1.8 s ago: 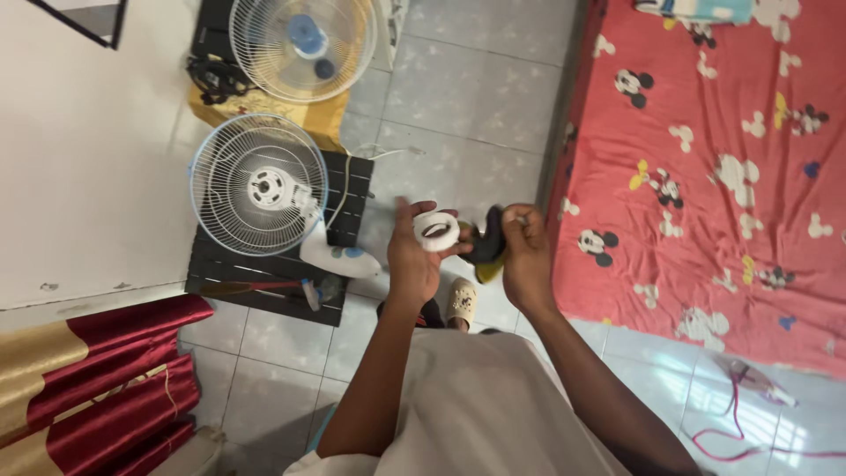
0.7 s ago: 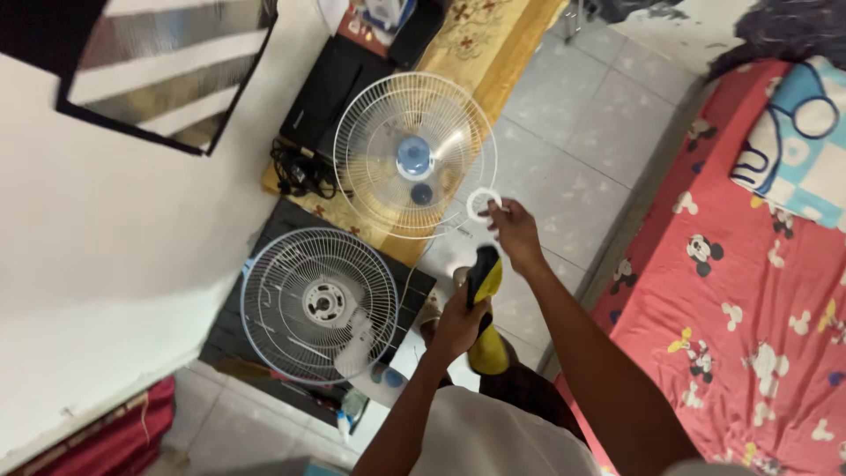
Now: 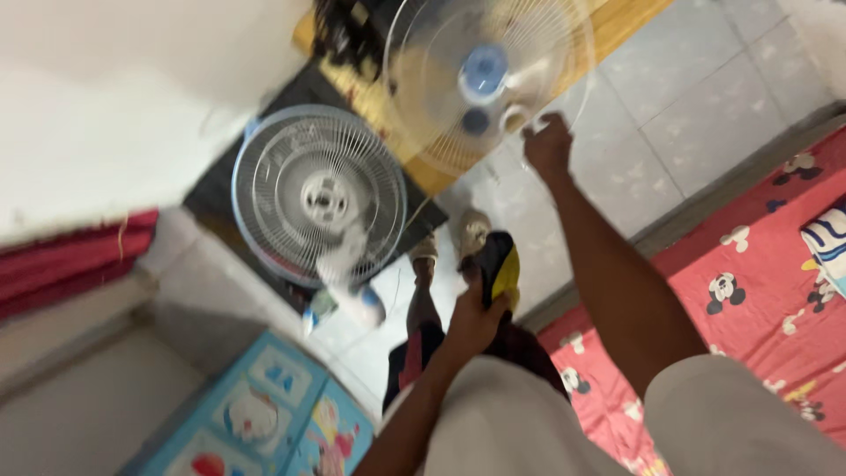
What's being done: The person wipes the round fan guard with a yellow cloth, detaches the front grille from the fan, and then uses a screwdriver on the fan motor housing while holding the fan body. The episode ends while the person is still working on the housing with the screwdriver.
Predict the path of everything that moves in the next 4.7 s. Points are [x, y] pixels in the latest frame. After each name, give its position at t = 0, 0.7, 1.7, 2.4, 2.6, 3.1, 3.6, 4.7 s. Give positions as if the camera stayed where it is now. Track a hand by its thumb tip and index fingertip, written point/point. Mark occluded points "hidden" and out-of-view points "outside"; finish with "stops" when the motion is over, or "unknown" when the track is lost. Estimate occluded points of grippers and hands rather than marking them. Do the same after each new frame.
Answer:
yellow and black cloth: [500, 271] [395, 295] [401, 295] [397, 301] [397, 301] [436, 305] [325, 370] [332, 312]
white wire fan guard with open hub: [322, 198] [322, 198] [332, 203] [340, 204] [340, 205] [329, 204] [329, 204] [337, 201]
thin blue fan guard rim: [319, 197] [319, 197] [328, 200] [336, 199] [337, 198] [321, 200] [321, 200] [333, 203]
left hand: [506, 290]/[495, 276] [409, 335]/[397, 318] [313, 269]/[296, 252] [322, 274]/[315, 258] [321, 274]/[314, 257] [246, 218]/[244, 205] [315, 372]/[315, 347] [247, 131]/[256, 122]
right hand: [518, 120]/[537, 105] [416, 301]/[405, 286] [386, 263]/[396, 240] [402, 262]/[406, 243] [402, 266]/[406, 246] [396, 282]/[402, 294] [315, 355]/[326, 336] [292, 108]/[307, 97]

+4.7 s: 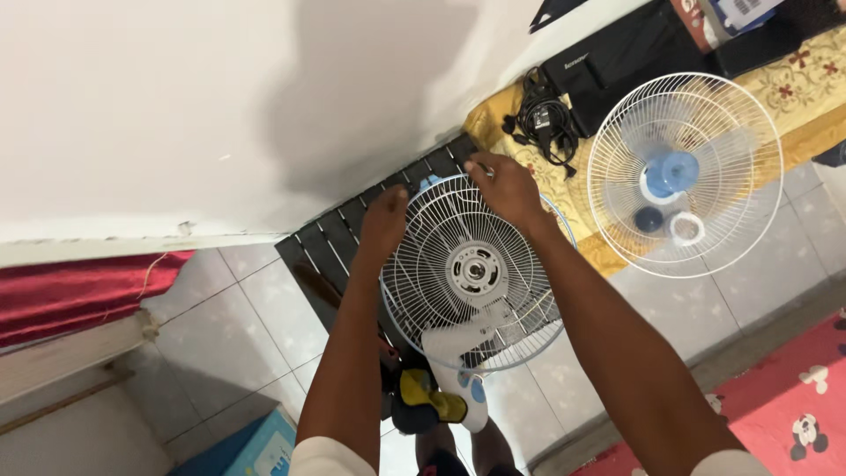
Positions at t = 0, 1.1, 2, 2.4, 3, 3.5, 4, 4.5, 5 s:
yellow and black cloth: [426, 401] [426, 401] [426, 401] [426, 401] [426, 401] [426, 401] [426, 401] [415, 409] [399, 438]
white wire fan guard with open hub: [475, 271] [476, 275] [472, 274] [473, 274] [448, 318] [441, 316] [459, 364] [422, 357] [449, 381]
thin blue fan guard rim: [478, 272] [470, 269] [460, 282] stops
left hand: [408, 180]/[404, 173] [407, 186]/[422, 193] [395, 293]/[387, 275] [387, 303]/[377, 278] [315, 434]/[362, 345] [249, 376]/[358, 312] [307, 419]/[348, 336] [274, 419]/[299, 334] [266, 430]/[324, 344]
right hand: [467, 167]/[472, 160] [462, 169]/[467, 183] [538, 327]/[553, 303] [558, 337]/[569, 305] [560, 403]/[566, 353] [514, 446]/[533, 397] outside/[547, 458] [420, 420]/[429, 405] [443, 447]/[442, 419]

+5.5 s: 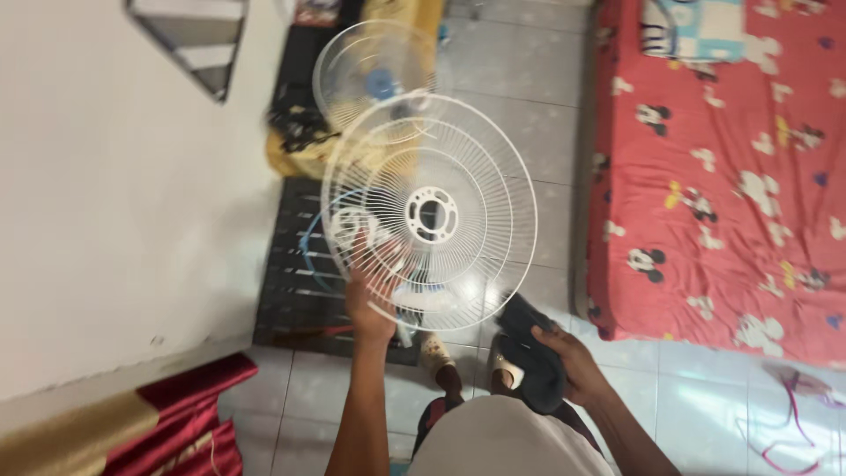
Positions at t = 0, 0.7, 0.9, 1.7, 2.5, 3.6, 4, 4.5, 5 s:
yellow and black cloth: [531, 352] [752, 387] [802, 388] [626, 296] [609, 370] [624, 346] [639, 349] [648, 336] [640, 346]
white wire fan guard with open hub: [431, 214] [619, 282] [627, 284] [666, 314] [645, 297] [643, 280] [672, 289] [659, 279] [666, 293]
left hand: [356, 271]/[363, 233] [554, 290]/[553, 264] [565, 292]/[562, 267] [593, 307]/[589, 272] [567, 302]/[555, 264] [554, 300]/[549, 260] [597, 314]/[581, 263] [572, 301]/[556, 254] [574, 311]/[565, 265]
right hand: [540, 325]/[526, 326] [779, 374]/[777, 376] [831, 360]/[805, 344] [602, 324]/[632, 281] [607, 401]/[601, 392] [622, 408]/[605, 377] [588, 391]/[594, 328] [634, 364]/[625, 341] [597, 375]/[602, 351]

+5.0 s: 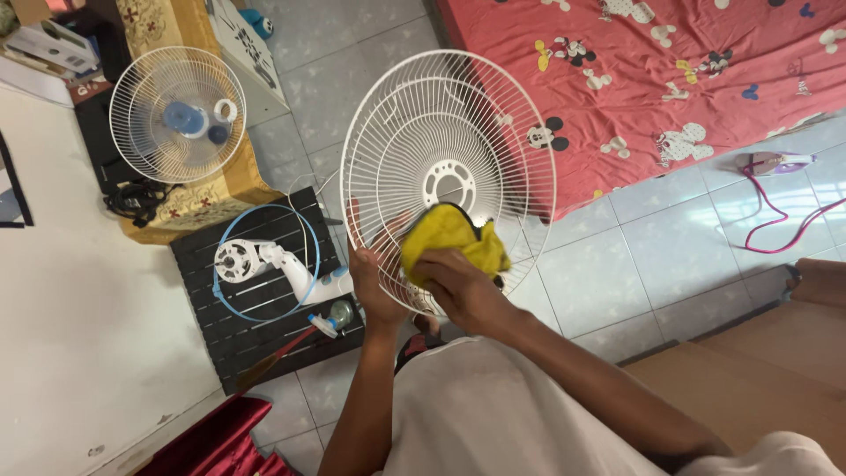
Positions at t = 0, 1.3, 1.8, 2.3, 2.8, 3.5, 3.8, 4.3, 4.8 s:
yellow and black cloth: [452, 246] [477, 188] [438, 251] [491, 183] [470, 266] [441, 235] [478, 197] [509, 208] [504, 186]
white wire fan guard with open hub: [449, 186] [439, 199] [432, 212] [458, 223] [436, 216] [427, 208] [449, 212] [447, 227] [457, 244]
left hand: [357, 253]/[354, 208] [373, 263]/[350, 222] [359, 279]/[347, 239] [394, 273]/[377, 229] [400, 252]/[364, 218] [355, 270]/[343, 237] [379, 273]/[363, 234] [368, 275]/[361, 239] [382, 287]/[364, 247]
right hand: [429, 291]/[417, 270] [500, 177]/[492, 171] [441, 302]/[414, 294] [478, 214]/[479, 172] [463, 294]/[456, 261] [463, 274]/[441, 250] [472, 213]/[468, 189] [517, 189]/[514, 192] [520, 217]/[498, 199]

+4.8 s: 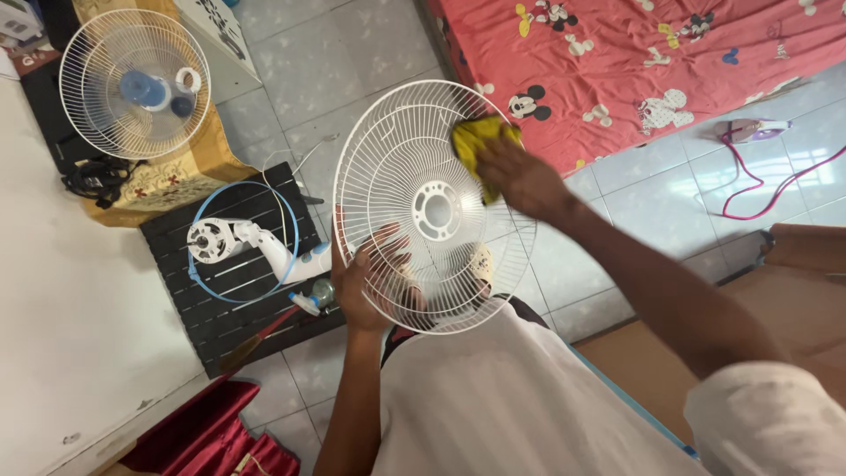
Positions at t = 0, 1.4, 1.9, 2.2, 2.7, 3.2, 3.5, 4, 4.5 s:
yellow and black cloth: [484, 151] [426, 216] [420, 253] [438, 247] [477, 158] [537, 124] [464, 144] [523, 113] [548, 163]
white wire fan guard with open hub: [436, 210] [492, 185] [475, 175] [486, 185] [502, 205] [498, 205] [502, 205] [501, 203] [482, 185]
left hand: [359, 257]/[340, 217] [419, 247]/[400, 199] [380, 241]/[383, 187] [399, 231]/[400, 194] [417, 255]/[402, 208] [415, 252]/[403, 209] [416, 251]/[402, 211] [416, 252]/[396, 205] [401, 243]/[374, 198]
right hand: [500, 183]/[478, 165] [430, 186]/[424, 173] [438, 283]/[427, 267] [434, 271]/[426, 258] [479, 121]/[484, 105] [537, 118]/[557, 106] [435, 183]/[441, 161] [504, 137]/[511, 105] [544, 198]/[543, 184]

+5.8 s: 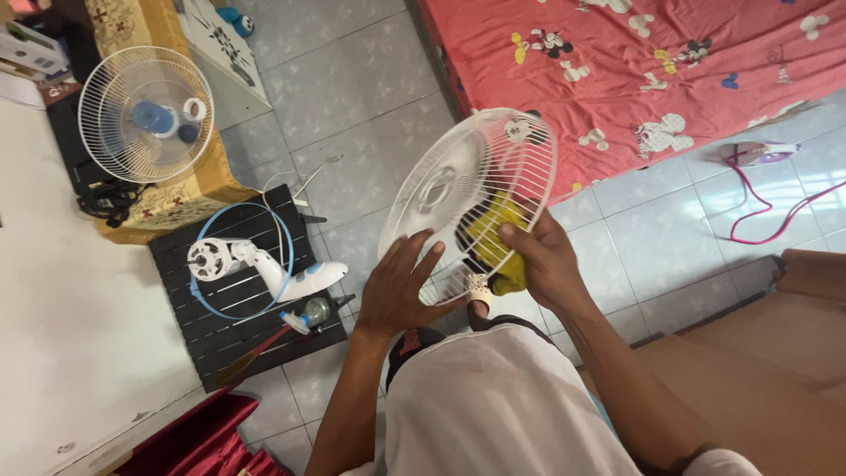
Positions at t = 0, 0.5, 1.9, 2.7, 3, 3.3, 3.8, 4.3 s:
yellow and black cloth: [497, 242] [492, 253] [406, 204] [415, 180] [410, 283] [473, 251] [409, 238] [454, 198]
white wire fan guard with open hub: [456, 201] [426, 175] [427, 257] [421, 263] [398, 215] [384, 199] [383, 228] [397, 228]
left hand: [460, 301]/[439, 241] [326, 258]/[356, 208] [384, 254]/[411, 257] [374, 265]/[395, 250] [318, 253]/[350, 215] [280, 249]/[313, 206] [292, 275]/[332, 235] [320, 281]/[356, 245]
right hand: [503, 226]/[496, 198] [521, 249]/[509, 221] [406, 235]/[394, 207] [409, 225]/[399, 203] [421, 341]/[404, 323] [493, 256]/[478, 250] [411, 294]/[402, 268] [443, 192]/[437, 179]

